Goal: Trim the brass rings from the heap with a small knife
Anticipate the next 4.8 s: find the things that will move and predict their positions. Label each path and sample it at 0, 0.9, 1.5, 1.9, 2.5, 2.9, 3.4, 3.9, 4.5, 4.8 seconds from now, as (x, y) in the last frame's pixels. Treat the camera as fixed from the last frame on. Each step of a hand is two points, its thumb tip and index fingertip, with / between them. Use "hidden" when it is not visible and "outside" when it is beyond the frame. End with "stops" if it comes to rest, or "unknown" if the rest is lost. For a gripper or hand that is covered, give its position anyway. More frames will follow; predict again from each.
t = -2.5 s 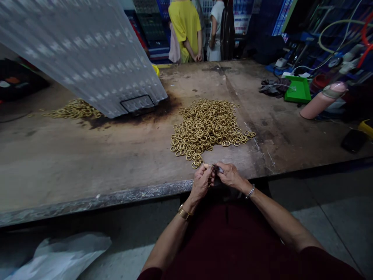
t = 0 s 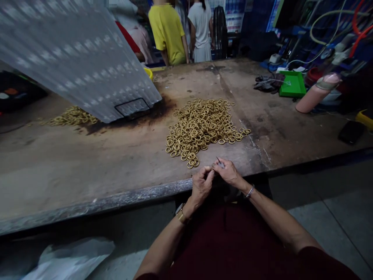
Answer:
small knife: (220, 163) (216, 170) (197, 155) (206, 150) (214, 156) (214, 154) (212, 162) (209, 164) (209, 159) (210, 158)
brass ring: (212, 168) (211, 171) (196, 177) hidden hidden hidden hidden hidden hidden hidden
brass ring: hidden hidden hidden (201, 154) (205, 161) (207, 160) (204, 162) (201, 163) stops
left hand: (215, 172)/(214, 173) (210, 169)/(211, 175) (194, 175)/(197, 174) (191, 167)/(193, 170) (205, 159)/(205, 162) (205, 162)/(204, 165) (201, 161)/(201, 165) (200, 163)/(199, 167) stops
right hand: (213, 165)/(216, 169) (218, 172)/(215, 173) (195, 156)/(197, 156) (203, 152)/(204, 153) (207, 158)/(208, 160) (207, 158)/(208, 161) (208, 164)/(208, 167) (211, 165)/(209, 167) (201, 164)/(204, 168) (203, 164)/(205, 165)

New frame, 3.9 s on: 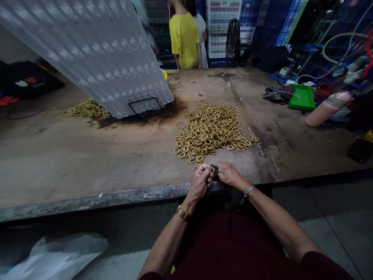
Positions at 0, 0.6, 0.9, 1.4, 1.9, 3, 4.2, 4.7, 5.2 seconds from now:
small knife: (217, 169) (218, 164) (220, 163) (218, 165) (220, 163) (217, 164) (222, 157) (224, 159) (221, 161)
left hand: (211, 168)/(209, 171) (209, 166)/(207, 172) (209, 169)/(206, 172) (210, 169)/(209, 171) (212, 171)/(212, 174) (201, 171)/(203, 175) (204, 167)/(205, 172) (209, 169)/(209, 165) (212, 169)/(212, 171)
right hand: (219, 170)/(216, 172) (211, 169)/(212, 173) (212, 169)/(214, 170) (214, 169)/(214, 170) (213, 166)/(216, 169) (219, 168)/(216, 166) (214, 162)/(214, 162) (216, 164)/(215, 163) (212, 166)/(215, 169)

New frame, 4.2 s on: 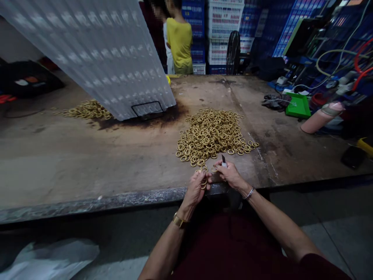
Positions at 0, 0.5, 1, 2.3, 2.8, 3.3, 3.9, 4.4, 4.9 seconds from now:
small knife: (224, 161) (226, 162) (223, 165) (218, 167) (206, 166) (222, 162) (221, 167) (215, 177) (211, 164)
brass ring: hidden hidden hidden hidden (205, 172) (213, 171) (213, 174) (210, 175) hidden
handful of brass rings: (204, 183) (207, 185) hidden (202, 187) (187, 183) hidden hidden hidden (201, 189)
left hand: (207, 171)/(207, 175) (211, 172)/(211, 168) (214, 173)/(214, 175) (204, 174)/(204, 179) (189, 174)/(189, 173) unknown
right hand: (216, 166)/(216, 165) (217, 168)/(217, 167) (214, 169)/(217, 172) (219, 170)/(217, 169) (209, 170)/(207, 167) (216, 169)/(215, 167) (213, 171)/(215, 174) (217, 180)/(214, 181) (212, 167)/(210, 165)

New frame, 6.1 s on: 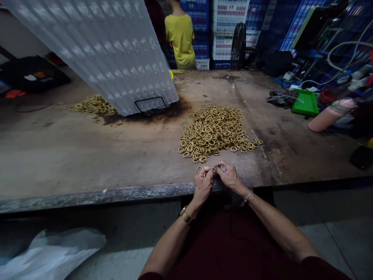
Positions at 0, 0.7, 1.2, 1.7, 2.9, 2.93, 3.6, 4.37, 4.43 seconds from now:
small knife: (222, 167) (224, 162) (216, 172) (214, 167) (224, 171) (223, 172) (229, 167) (224, 176) (224, 177)
brass ring: (199, 169) (199, 169) (199, 169) (199, 169) (218, 174) (218, 174) (222, 174) stops
handful of brass rings: hidden hidden hidden (198, 186) (209, 184) (210, 184) hidden hidden hidden
left hand: (214, 168)/(213, 172) (214, 170)/(214, 173) (213, 169)/(212, 174) (199, 174)/(200, 179) (213, 170)/(213, 173) (214, 170)/(214, 174) (222, 174)/(222, 178) (219, 173)/(218, 179) (220, 174)/(218, 179)
right hand: (217, 168)/(215, 168) (217, 166)/(216, 169) (219, 176)/(214, 176) (216, 171)/(213, 169) (220, 172)/(216, 169) (221, 173)/(217, 170) (222, 169)/(223, 174) (225, 179)/(220, 180) (225, 178)/(221, 180)

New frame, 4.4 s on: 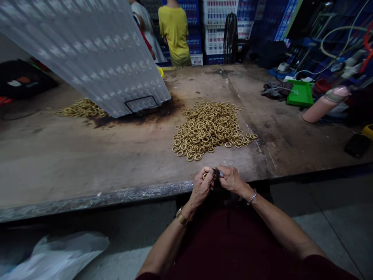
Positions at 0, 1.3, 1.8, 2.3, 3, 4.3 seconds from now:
small knife: (219, 173) (243, 141) (244, 123) (240, 125) (235, 128) hidden
large heap of brass rings: (209, 128) (207, 129) (207, 131) (208, 133) (212, 138) (212, 143)
right hand: (220, 175)/(216, 177) (246, 146)/(242, 141) (243, 127)/(239, 121) unknown

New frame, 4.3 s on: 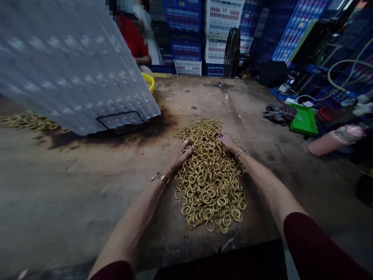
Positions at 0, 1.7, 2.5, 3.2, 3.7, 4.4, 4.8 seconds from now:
small knife: hidden (205, 131) (223, 167) (248, 215) (251, 211) (247, 224) (240, 234)
large heap of brass rings: (208, 176) (208, 188) (207, 186) (212, 190) stops
brass ring: hidden hidden hidden hidden (243, 213) (234, 231) (229, 246)

